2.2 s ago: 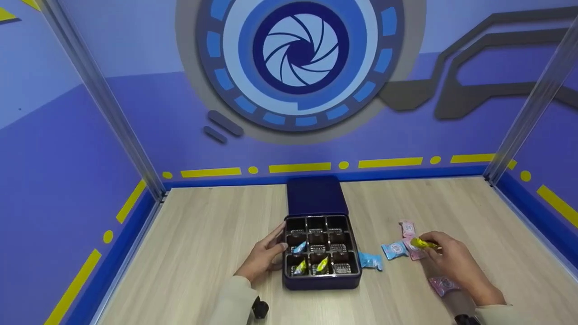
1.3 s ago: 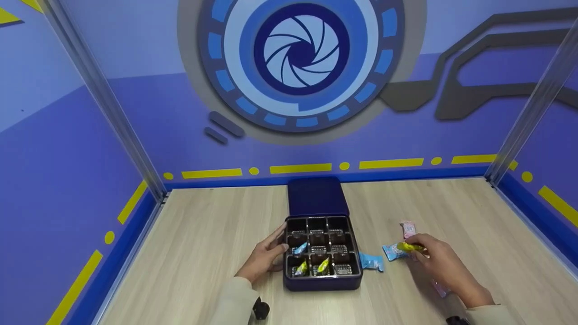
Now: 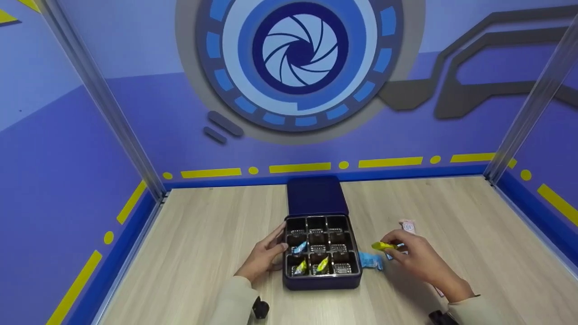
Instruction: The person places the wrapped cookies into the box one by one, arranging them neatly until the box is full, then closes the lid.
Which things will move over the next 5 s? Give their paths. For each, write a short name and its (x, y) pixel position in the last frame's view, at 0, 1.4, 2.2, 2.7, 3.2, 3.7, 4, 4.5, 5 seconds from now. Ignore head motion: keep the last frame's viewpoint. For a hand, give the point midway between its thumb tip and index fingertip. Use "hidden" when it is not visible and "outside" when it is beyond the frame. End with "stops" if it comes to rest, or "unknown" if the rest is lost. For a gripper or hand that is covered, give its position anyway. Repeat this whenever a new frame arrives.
yellow wrapped cookie: (383, 246) (355, 255) (349, 261) (348, 261) (347, 263) stops
right hand: (385, 250) (357, 259) (349, 266) stops

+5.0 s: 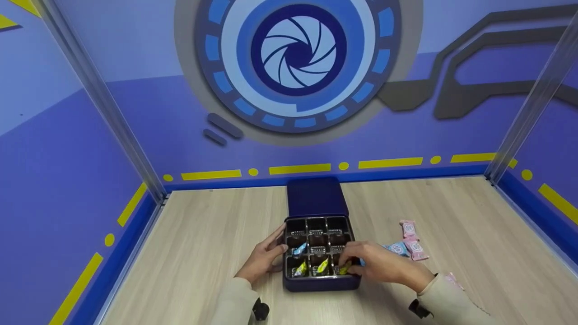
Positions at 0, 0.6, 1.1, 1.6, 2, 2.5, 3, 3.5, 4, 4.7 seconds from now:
right hand: (346, 271) (351, 265) (359, 259) (370, 256) (376, 254) (379, 254) (373, 259) (372, 264) stops

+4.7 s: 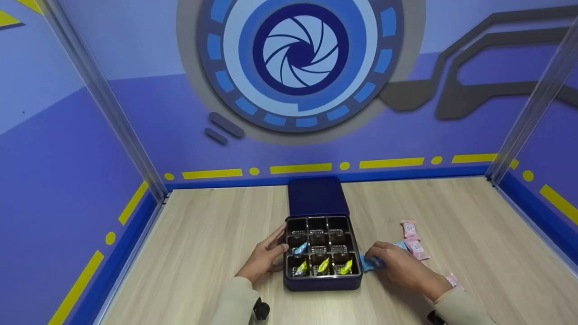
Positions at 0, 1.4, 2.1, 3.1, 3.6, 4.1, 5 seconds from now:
blue wrapped cookie: (370, 263) (372, 257) (373, 246) (364, 235) (351, 236) (342, 237) (326, 239)
right hand: (375, 265) (374, 259) (375, 249) (364, 241) (356, 240) (346, 240) (329, 242)

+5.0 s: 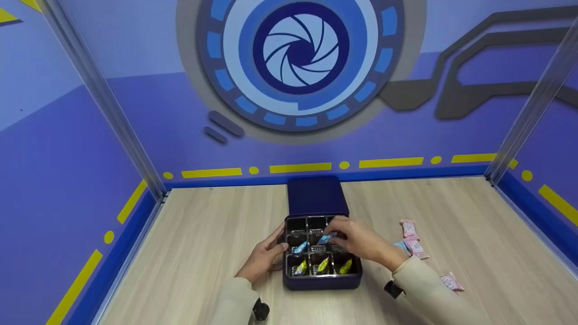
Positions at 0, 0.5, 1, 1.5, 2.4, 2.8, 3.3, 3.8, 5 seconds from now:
blue wrapped cookie: (326, 238) (323, 241) (320, 243) stops

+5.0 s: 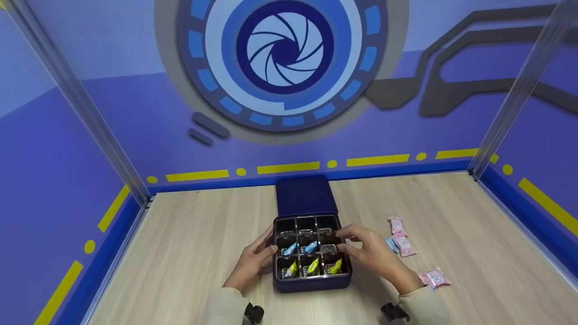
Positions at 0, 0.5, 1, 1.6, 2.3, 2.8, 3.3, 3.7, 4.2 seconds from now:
blue wrapped cookie: (390, 245) (390, 245) (390, 245) (390, 245) (380, 244) (381, 247) (380, 245) stops
right hand: (340, 243) (352, 240) (360, 239) (374, 240) (382, 246) (383, 251) (385, 253) (384, 252) (383, 249)

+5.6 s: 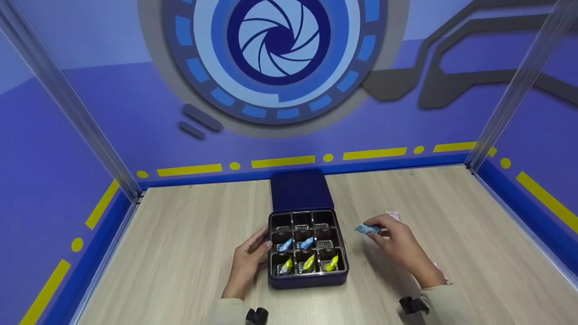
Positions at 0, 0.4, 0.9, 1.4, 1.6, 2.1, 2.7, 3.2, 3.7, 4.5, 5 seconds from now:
blue wrapped cookie: (367, 229) (357, 227) (343, 231) (337, 233) (335, 234) (332, 235) (330, 237) (329, 238) stops
right hand: (369, 234) (358, 231) (345, 234) (338, 238) (336, 239) (333, 239) (331, 241) (329, 242) stops

